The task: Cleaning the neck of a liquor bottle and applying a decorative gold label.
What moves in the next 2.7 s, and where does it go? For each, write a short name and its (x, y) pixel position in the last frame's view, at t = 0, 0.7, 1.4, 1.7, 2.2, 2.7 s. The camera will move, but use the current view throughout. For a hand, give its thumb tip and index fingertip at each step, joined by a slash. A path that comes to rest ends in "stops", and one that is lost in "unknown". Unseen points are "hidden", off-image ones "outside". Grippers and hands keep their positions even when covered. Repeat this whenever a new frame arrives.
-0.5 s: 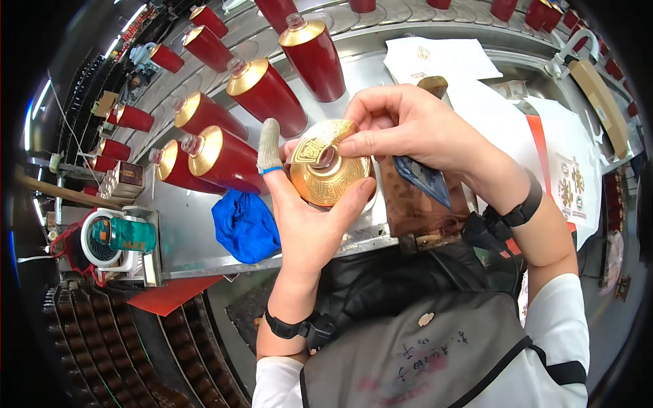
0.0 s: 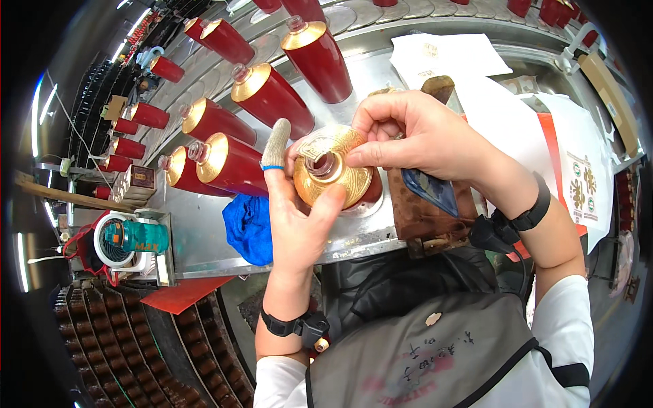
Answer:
left hand: (357, 187)/(285, 126) (350, 211)/(273, 123) (360, 191)/(284, 131) (360, 187)/(280, 133) stops
right hand: (354, 163)/(359, 152) (347, 171)/(361, 158) (351, 160)/(356, 153) (348, 160)/(353, 149) (348, 156)/(347, 139) (348, 152)/(350, 139)

